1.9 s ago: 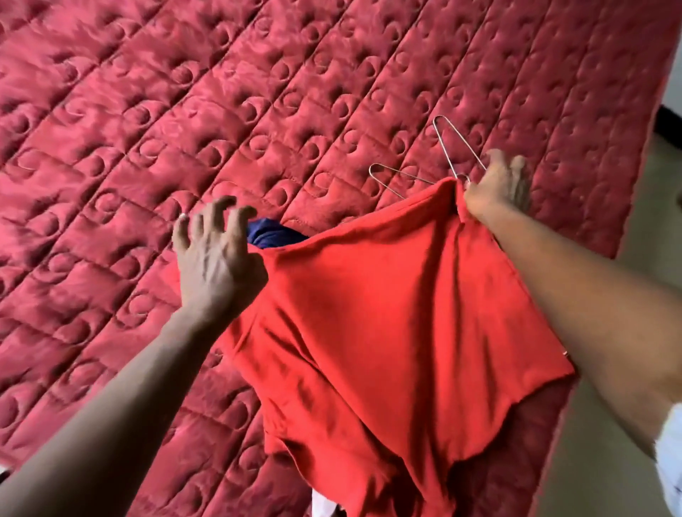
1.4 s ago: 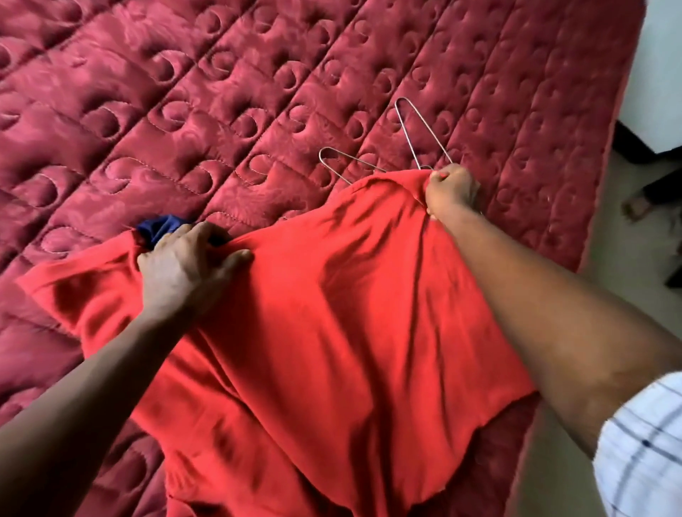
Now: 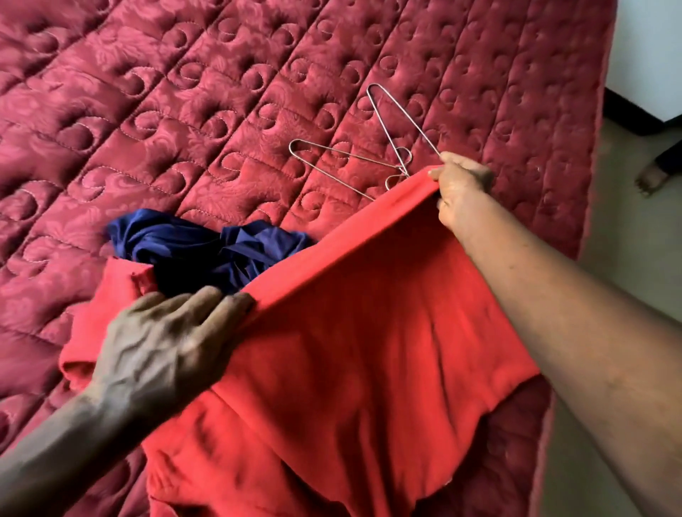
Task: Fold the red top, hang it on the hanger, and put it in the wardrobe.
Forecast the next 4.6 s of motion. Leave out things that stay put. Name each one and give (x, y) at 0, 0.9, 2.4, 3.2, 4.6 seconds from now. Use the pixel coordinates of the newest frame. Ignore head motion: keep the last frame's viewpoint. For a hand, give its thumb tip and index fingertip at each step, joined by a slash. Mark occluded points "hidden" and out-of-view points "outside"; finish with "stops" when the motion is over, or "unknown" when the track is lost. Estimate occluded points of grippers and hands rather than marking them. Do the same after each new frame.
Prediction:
red top: (341, 357) (357, 413) (294, 446) (270, 478) (294, 488)
left hand: (234, 318)/(241, 293) (215, 380)/(161, 374) (89, 475)/(62, 457) (11, 492)/(28, 465) outside
right hand: (427, 179)/(434, 156) (301, 379)/(325, 308) (158, 445)/(172, 380) outside (182, 419)/(222, 371)

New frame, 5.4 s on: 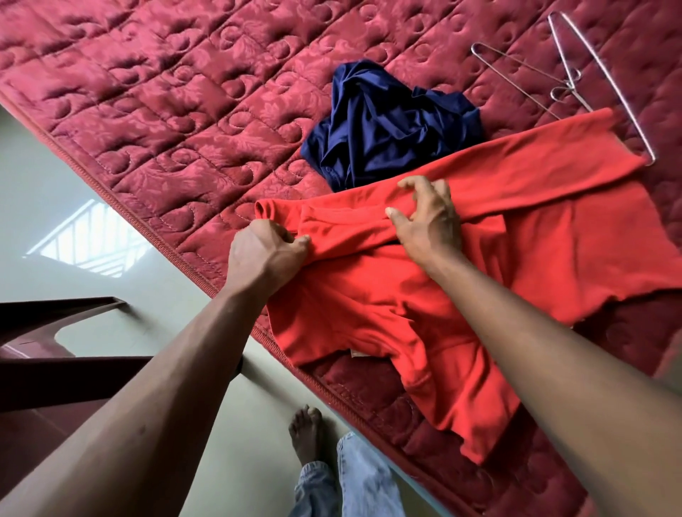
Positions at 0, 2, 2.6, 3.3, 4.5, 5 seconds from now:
red top: (432, 277) (473, 295) (468, 277) (492, 262) (437, 233) (443, 247)
left hand: (304, 236)/(289, 258) (486, 456)/(459, 432) (528, 397)/(524, 376) (591, 347)/(532, 336) (411, 282)/(410, 281) (357, 404)/(370, 349)
right hand: (390, 208)/(401, 187) (607, 292)/(598, 302) (677, 264)/(671, 266) outside (464, 240)/(467, 213) (439, 351)/(389, 317)

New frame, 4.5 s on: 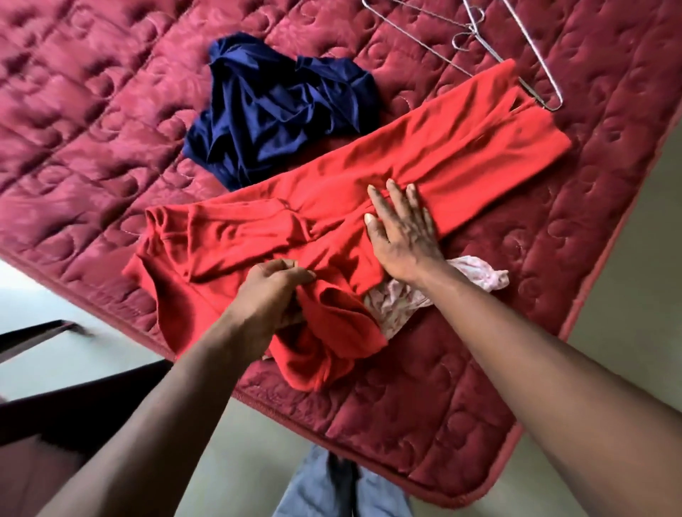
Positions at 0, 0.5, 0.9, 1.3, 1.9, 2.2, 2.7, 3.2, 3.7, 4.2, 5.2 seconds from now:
red top: (336, 219) (333, 236) (319, 272) (328, 223) (323, 227) (350, 210) (331, 206) (317, 230) (327, 234) (328, 239) (322, 217)
left hand: (312, 275)/(306, 276) (267, 406)/(277, 349) (256, 353)/(257, 357) (240, 308)/(217, 302) (223, 353)/(211, 358) (237, 273)/(219, 297) (205, 247)/(185, 257) (211, 233)/(212, 248) (226, 247)/(214, 234) (217, 236)/(223, 239) (262, 322)/(247, 320)
right hand: (369, 220)/(373, 190) (346, 339)/(291, 315) (293, 252)/(306, 252) (287, 313)/(272, 267) (302, 305)/(306, 287) (263, 228)/(275, 210) (283, 259)/(308, 199) (294, 166)/(296, 152) (307, 210)/(313, 209) (302, 212)/(300, 218) (338, 257)/(333, 247)

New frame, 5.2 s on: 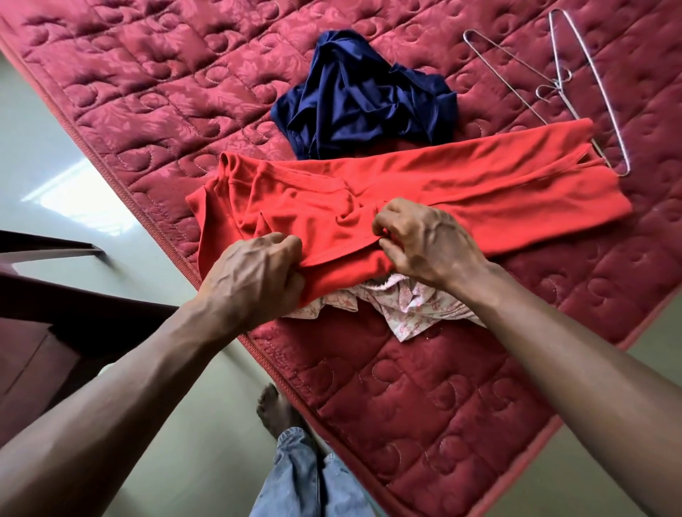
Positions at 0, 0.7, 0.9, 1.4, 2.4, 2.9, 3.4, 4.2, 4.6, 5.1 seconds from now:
red top: (384, 197) (401, 199) (383, 202) (407, 198) (387, 195) (362, 210) (307, 222) (317, 214) (308, 214) (306, 218)
wire hanger: (585, 90) (585, 90) (585, 90) (585, 90) (585, 90) (585, 90) (585, 90) (572, 83) (561, 94) (548, 92)
left hand: (298, 275)/(285, 269) (323, 275)/(303, 247) (301, 220)/(291, 211) (380, 219)/(367, 185) (475, 180)/(457, 185) (296, 178)/(298, 190) (205, 211)/(190, 195) (414, 201)/(404, 166) (411, 202)/(405, 166) (418, 196)/(408, 167)
right hand: (383, 242)/(382, 231) (381, 235)/(392, 202) (380, 198)/(383, 198) (439, 192)/(446, 180) (555, 132)/(572, 133) unknown

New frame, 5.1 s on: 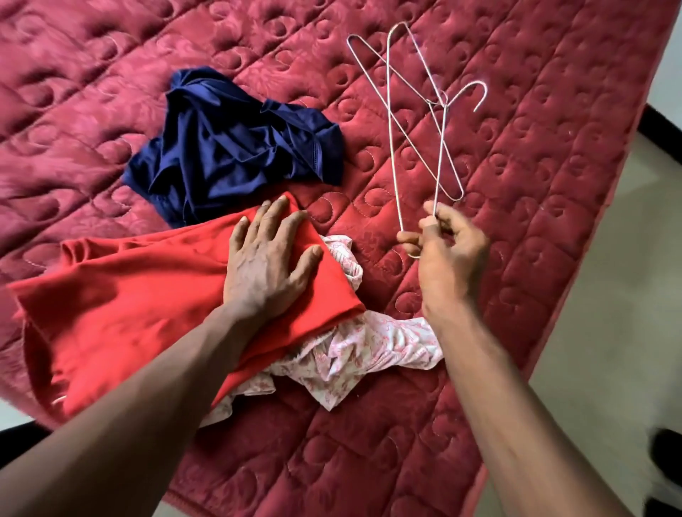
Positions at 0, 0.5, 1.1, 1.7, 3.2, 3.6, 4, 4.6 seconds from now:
red top: (186, 304) (180, 319) (188, 320) (167, 327) outside hidden hidden hidden
wire hanger: (418, 128) (260, 256) (290, 238) (259, 223) outside hidden hidden hidden
left hand: (315, 248)/(301, 214) (272, 294)/(263, 279) (320, 298)/(299, 266) (270, 246)/(256, 264) outside unknown
right hand: (432, 223)/(424, 206) (331, 331)/(321, 326) (335, 289)/(342, 278) (281, 332)/(281, 309) (50, 165)/(166, 223) unknown

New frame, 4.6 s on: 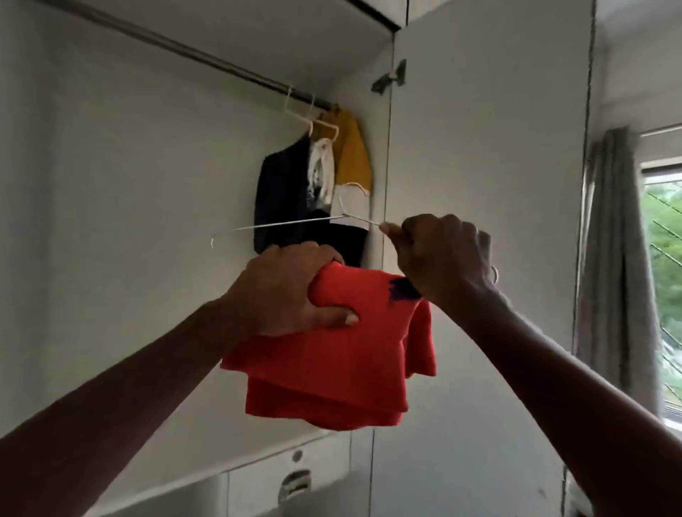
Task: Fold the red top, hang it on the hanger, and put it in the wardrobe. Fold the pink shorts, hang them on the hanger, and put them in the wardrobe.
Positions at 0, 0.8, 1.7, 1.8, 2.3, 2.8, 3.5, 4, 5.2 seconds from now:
red top: (336, 346) (271, 194) (277, 153) (276, 151) (262, 159) (238, 196) hidden hidden hidden
wire hanger: (346, 240) (267, 132) (282, 107) (282, 109) (269, 123) hidden hidden hidden hidden
left hand: (359, 318)/(347, 264) (274, 178)/(268, 146) (291, 172)/(285, 141) (292, 181)/(284, 147) (275, 170)/(266, 148) (317, 271)/(320, 243) outside unknown
right hand: (384, 217)/(409, 244) (272, 115)/(285, 103) (295, 93)/(301, 81) (296, 96)/(300, 88) (280, 127)/(290, 102) (345, 270)/(358, 242) unknown

